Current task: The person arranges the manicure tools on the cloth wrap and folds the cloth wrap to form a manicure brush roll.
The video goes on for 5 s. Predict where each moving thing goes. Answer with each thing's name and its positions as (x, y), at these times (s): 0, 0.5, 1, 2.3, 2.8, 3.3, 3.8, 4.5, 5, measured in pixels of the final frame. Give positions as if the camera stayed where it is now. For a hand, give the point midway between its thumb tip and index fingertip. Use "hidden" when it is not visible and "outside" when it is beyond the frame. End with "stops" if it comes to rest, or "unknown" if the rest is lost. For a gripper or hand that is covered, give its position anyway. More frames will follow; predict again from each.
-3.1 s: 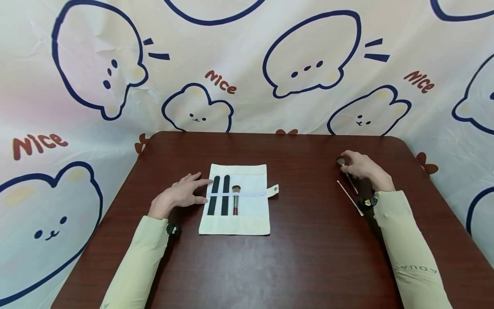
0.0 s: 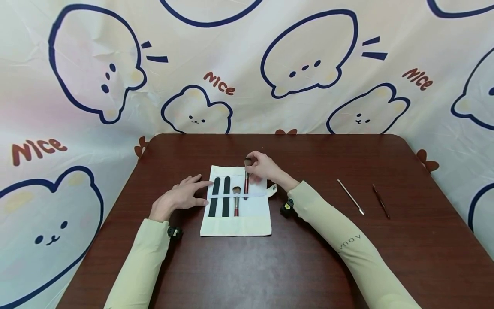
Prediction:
fluffy brush with red handle: (247, 179) (246, 191) (246, 197) (246, 202) stops
right hand: (240, 163) (238, 174) (239, 180) (250, 179) (269, 181) (296, 178) (322, 177) (340, 188) (340, 191)

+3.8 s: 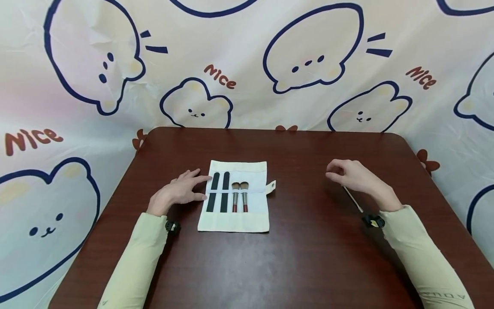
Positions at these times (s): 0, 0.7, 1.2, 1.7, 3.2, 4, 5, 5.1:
thin silver cuticle pusher: (351, 197) (351, 195) (351, 194) (348, 194) (292, 158) (266, 161) (252, 173) (252, 176)
right hand: (322, 174) (339, 186) (339, 189) (336, 187) (283, 147) (258, 145) (246, 159) (246, 161)

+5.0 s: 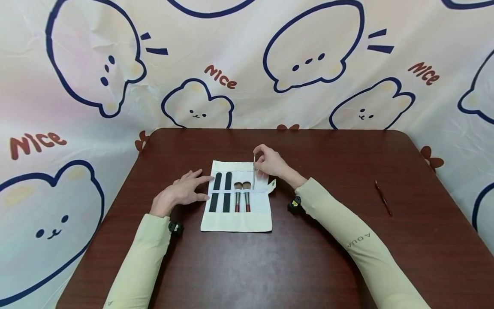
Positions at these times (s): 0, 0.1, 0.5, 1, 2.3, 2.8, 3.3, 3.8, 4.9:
thin silver cuticle pusher: (254, 173) (254, 175) (255, 185) (255, 195) stops
right hand: (248, 158) (248, 160) (247, 170) (248, 178) (252, 174) (277, 168) (309, 167) (344, 164) (374, 187)

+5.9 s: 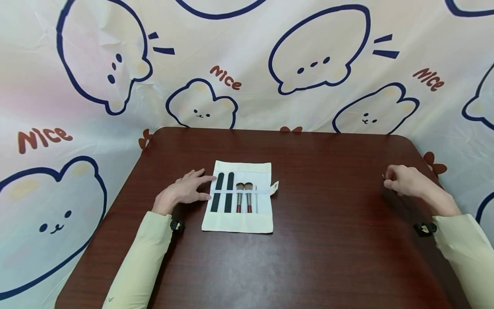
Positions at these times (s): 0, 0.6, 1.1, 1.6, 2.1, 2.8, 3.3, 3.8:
slim dark red manicure tool: (392, 190) (362, 180) (340, 174) (318, 170) (298, 167) (272, 170) (266, 177) (265, 188)
right hand: (380, 183) (351, 170) (334, 161) (311, 154) (290, 150) (269, 154) (261, 163) (260, 173)

